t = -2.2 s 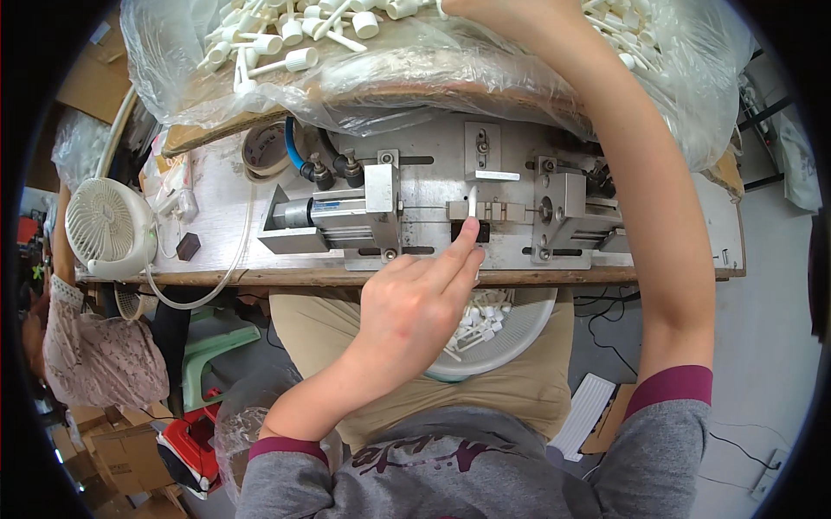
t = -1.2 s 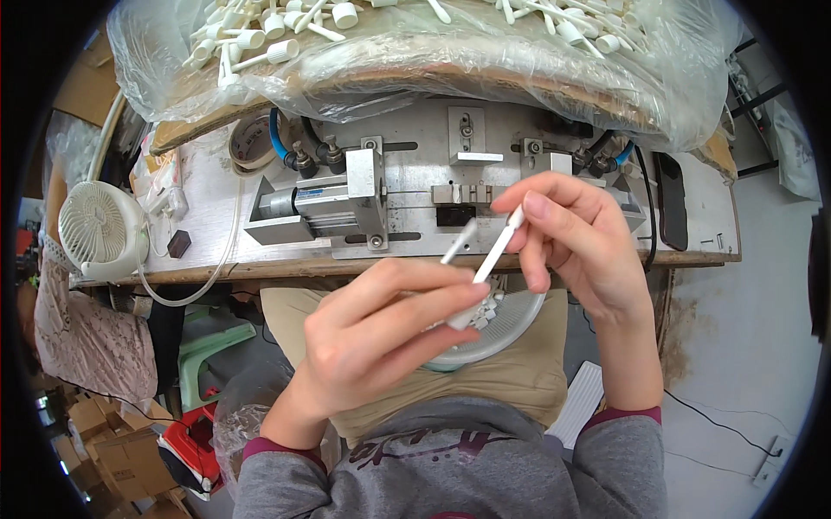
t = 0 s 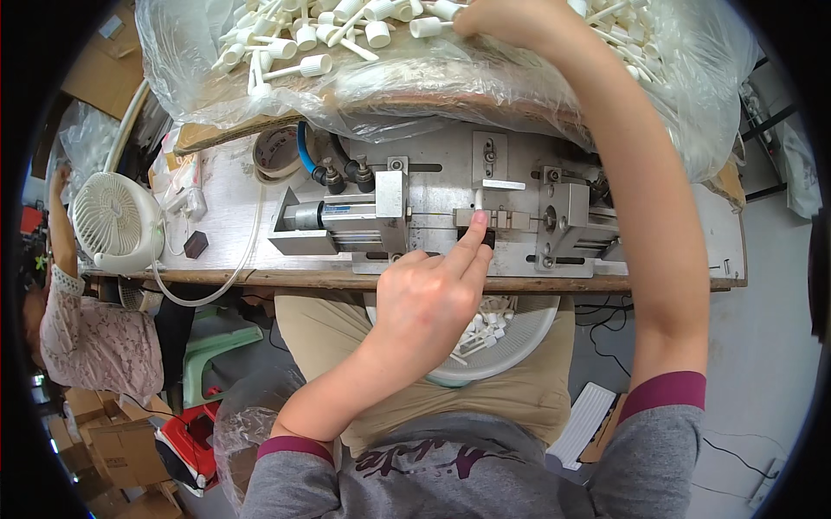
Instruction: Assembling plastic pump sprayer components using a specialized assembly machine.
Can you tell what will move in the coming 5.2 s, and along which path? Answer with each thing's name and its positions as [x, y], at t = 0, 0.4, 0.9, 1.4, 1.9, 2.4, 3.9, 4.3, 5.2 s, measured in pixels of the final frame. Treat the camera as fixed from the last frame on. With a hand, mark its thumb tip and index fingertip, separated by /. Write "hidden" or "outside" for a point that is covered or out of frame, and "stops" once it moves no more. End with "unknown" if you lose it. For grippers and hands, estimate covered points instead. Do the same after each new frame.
white plastic capped stem: [431, 26] [482, 37] [475, 250] [477, 207] [450, 289] hidden hidden hidden hidden
white plastic capped stem: hidden [516, 31] [570, 215] [556, 217] [474, 242] [476, 207] hidden hidden hidden
white plastic capped stem: hidden hidden hidden hidden hidden outside [500, 218] [477, 226] [470, 260]
white plastic capped stem: hidden hidden hidden hidden hidden hidden [529, 291] [582, 265] [496, 246]
left hand: [470, 282]/[478, 253] [478, 286]/[488, 242] [477, 296]/[484, 266] [473, 283]/[483, 253] [373, 4]/outside outside [489, 271]/[477, 199] [468, 297]/[478, 267] [466, 75]/[476, 50]
right hand: [467, 25]/[481, 13] [520, 50]/[510, 24] [554, 217]/[545, 172] [527, 260]/[546, 215] [486, 288]/[486, 272] [474, 284]/[483, 259] [518, 234]/[503, 186] [519, 295]/[558, 181] [493, 296]/[503, 275]

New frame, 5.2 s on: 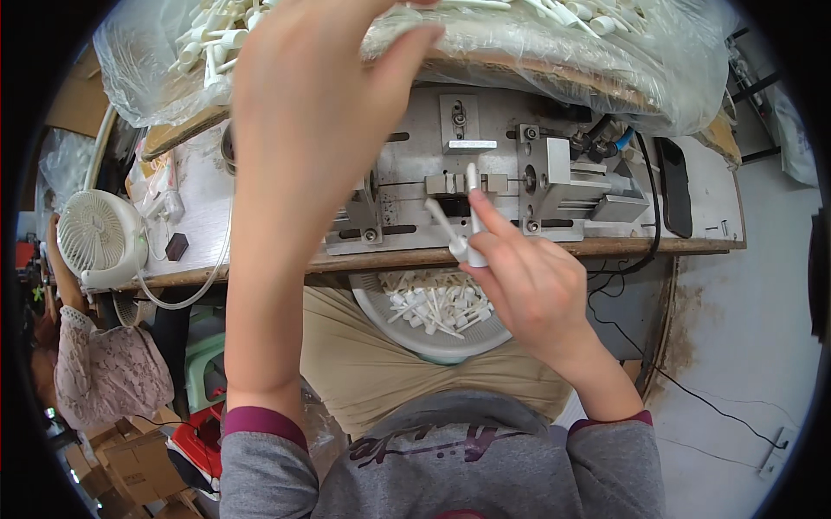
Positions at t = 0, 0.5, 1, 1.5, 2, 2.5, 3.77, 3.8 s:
white plastic capped stem: [474, 214] [445, 175] hidden hidden hidden hidden hidden hidden
white plastic capped stem: hidden hidden [442, 201] [459, 179] [452, 247] hidden hidden hidden
white plastic capped stem: hidden hidden hidden hidden [477, 216] [442, 176] hidden hidden
white plastic capped stem: hidden hidden hidden hidden hidden hidden [538, 70] [532, 105]
left hand: [417, 34]/[425, 7] outside [439, 268]/[444, 230] [460, 253]/[466, 227] [406, 54]/[412, 15] [422, 27]/[413, 14] [445, 206]/[450, 166] [438, 167]/[442, 125]
right hand: [476, 267]/[484, 244] [447, 248]/[459, 241] [481, 7]/outside [480, 15]/outside [482, 261]/[484, 235] [468, 256]/[459, 234] [529, 121]/[533, 75] [523, 157]/[525, 109]

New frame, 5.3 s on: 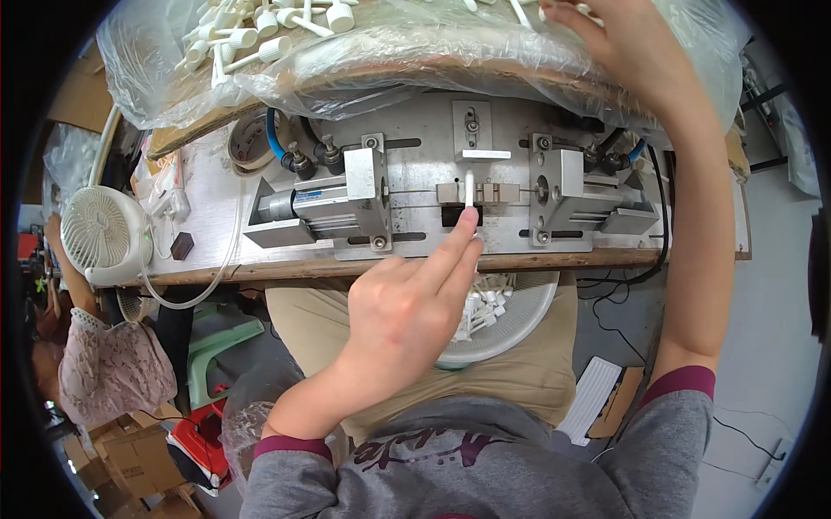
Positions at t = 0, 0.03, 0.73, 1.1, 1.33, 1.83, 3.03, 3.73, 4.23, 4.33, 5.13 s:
white plastic capped stem: [470, 197] [470, 197] [456, 183] [444, 257] hidden hidden hidden hidden hidden hidden hidden
white plastic capped stem: [543, 13] [543, 11] [541, 120] [467, 222] [453, 187] [458, 222] hidden hidden hidden hidden hidden
white plastic capped stem: hidden hidden hidden hidden hidden [403, 48] [459, 177] hidden hidden hidden hidden
white plastic capped stem: hidden hidden hidden hidden hidden hidden outside [461, 194] [457, 185] [458, 191] hidden
white plastic capped stem: hidden hidden hidden hidden hidden hidden hidden [585, 188] [541, 254] [527, 261] [457, 185]
white plastic capped stem: hidden hidden hidden hidden hidden hidden hidden [621, 196] [571, 254] [554, 265] [564, 239]
left hand: [452, 276]/[465, 243] [451, 275]/[465, 242] [458, 263]/[463, 235] [300, 54]/[303, 17] [345, 21]/[320, 1] [384, 96]/[400, 45] [453, 265]/[462, 225] [462, 274]/[465, 242] [460, 265]/[465, 232] [471, 279]/[475, 239] [459, 265]/[464, 233]
right hand: [563, 13]/[558, 4] [564, 14]/[561, 5] [537, 173]/[541, 118] [473, 272]/[473, 246] [459, 260]/[460, 238] [492, 192]/[499, 167] outside [545, 195]/[549, 170] [548, 238]/[548, 196] [538, 255]/[535, 207] [521, 274]/[547, 191]

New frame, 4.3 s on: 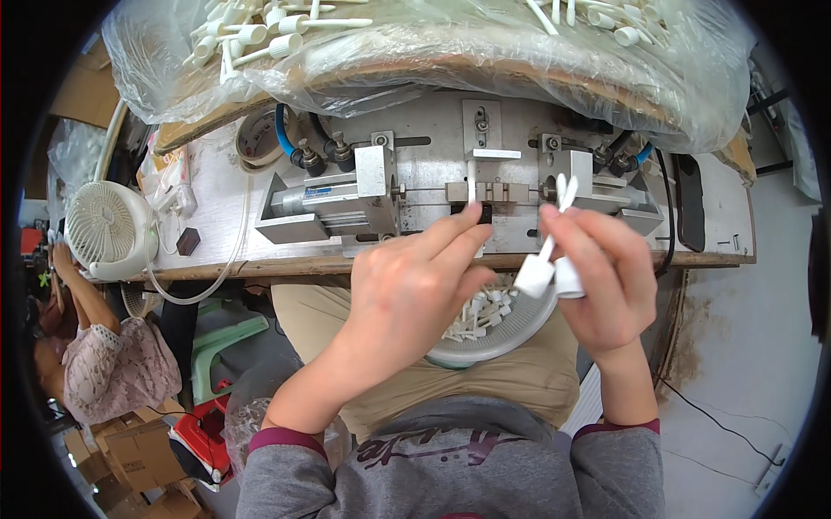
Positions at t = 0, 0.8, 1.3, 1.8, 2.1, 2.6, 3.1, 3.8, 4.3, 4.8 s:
white plastic capped stem: [540, 262] [470, 184] [468, 241] hidden hidden hidden hidden hidden hidden hidden
white plastic capped stem: [567, 266] [578, 241] [508, 221] [470, 184] [468, 209] hidden hidden hidden hidden hidden
white plastic capped stem: hidden hidden hidden hidden [267, 66] [471, 191] [470, 181] hidden hidden hidden
white plastic capped stem: hidden hidden hidden hidden hidden outside [580, 84] [467, 179] [466, 221] hidden
white plastic capped stem: hidden hidden hidden hidden hidden hidden hidden hidden outside [482, 227]
white plastic capped stem: hidden hidden hidden hidden hidden hidden hidden hidden outside [385, 78]
left hand: [482, 278]/[488, 239] [470, 264]/[476, 232] [361, 51]/[358, 21] outside [395, 40]/[386, 20] [467, 269]/[473, 241] [469, 266]/[475, 234] outside outside [391, 111]/[426, 83]
right hand: [551, 256]/[550, 208] [535, 275]/[562, 193] [514, 267]/[516, 246] [483, 253]/[481, 240] [485, 254]/[494, 234] [505, 5]/[521, 4] [564, 131]/[562, 75] [483, 257]/[481, 244] [502, 217]/[524, 159] [492, 275]/[494, 250]

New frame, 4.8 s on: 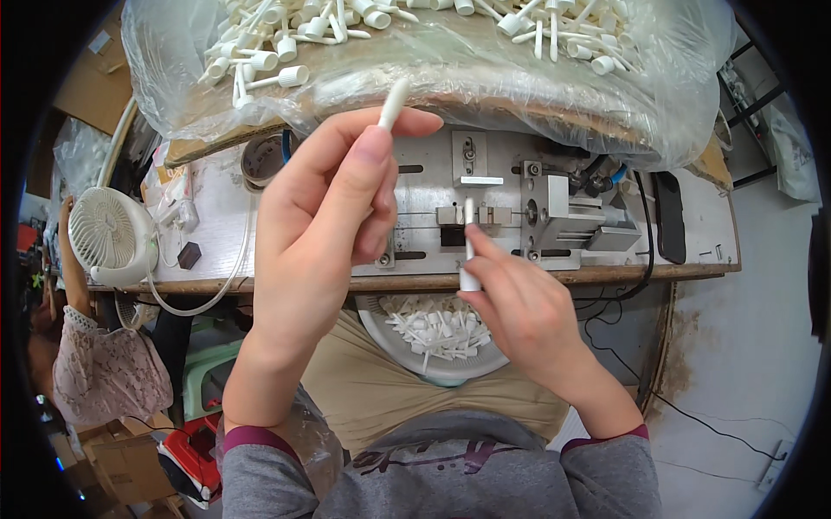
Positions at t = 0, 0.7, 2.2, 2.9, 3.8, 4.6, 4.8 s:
white plastic capped stem: [469, 247] [455, 229] hidden hidden hidden hidden hidden
white plastic capped stem: [388, 114] [420, 220] [458, 205] [451, 290] hidden hidden hidden
white plastic capped stem: hidden hidden [499, 29] [490, 244] [458, 252] [455, 243] [455, 243]
white plastic capped stem: hidden hidden outside [507, 201] [558, 187] [510, 303] [483, 270]
white plastic capped stem: hidden hidden outside [572, 191] [621, 204] [509, 241] [504, 236]
left hand: [393, 144]/[422, 119] [414, 283]/[415, 222] [456, 280]/[463, 252] [475, 319]/[487, 253] [460, 308]/[466, 271] [491, 322]/[494, 278] [476, 316]/[481, 276]
right hand: [478, 291]/[480, 267] [470, 256]/[479, 231] outside [523, 211]/[525, 194] [573, 198]/[569, 179] [520, 292]/[514, 258] [525, 277]/[527, 245]

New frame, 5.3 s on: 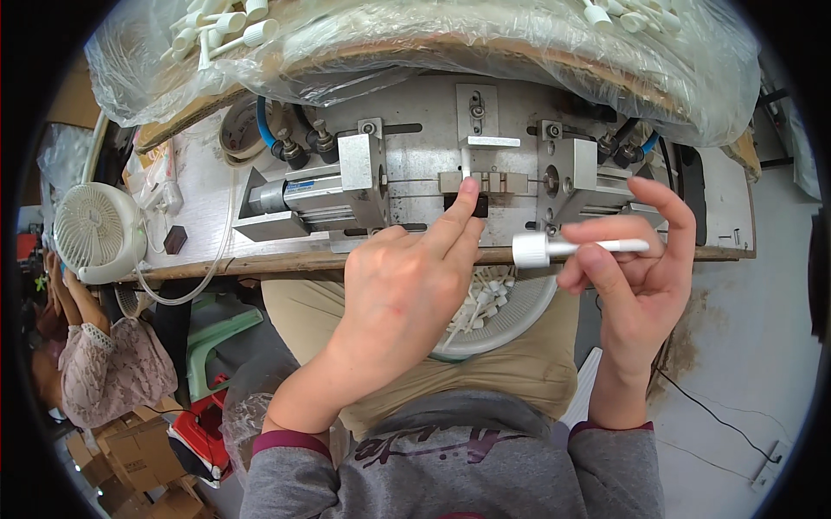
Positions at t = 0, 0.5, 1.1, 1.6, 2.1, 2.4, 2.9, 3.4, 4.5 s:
white plastic capped stem: [466, 171] [468, 203] hidden hidden hidden hidden hidden hidden hidden
white plastic capped stem: [558, 248] [497, 240] [463, 168] [450, 254] hidden hidden hidden hidden hidden
white plastic capped stem: outside outside outside [504, 217] [468, 165] [462, 210] hidden hidden hidden
white plastic capped stem: hidden hidden hidden hidden hidden outside [464, 171] [467, 185] hidden
white plastic capped stem: hidden hidden hidden hidden hidden hidden outside [521, 141] [460, 280]
left hand: [463, 255]/[469, 224] [490, 305]/[505, 250] [467, 252]/[470, 227] [449, 25]/[445, 4] outside [463, 34]/outside [458, 257]/[466, 230] [469, 243]/[477, 204] unknown
right hand: [585, 244]/[629, 173] [512, 138]/[535, 62] outside [510, 261]/[512, 230] [484, 251]/[484, 241] [483, 217]/[486, 182] outside [519, 197]/[527, 153] outside

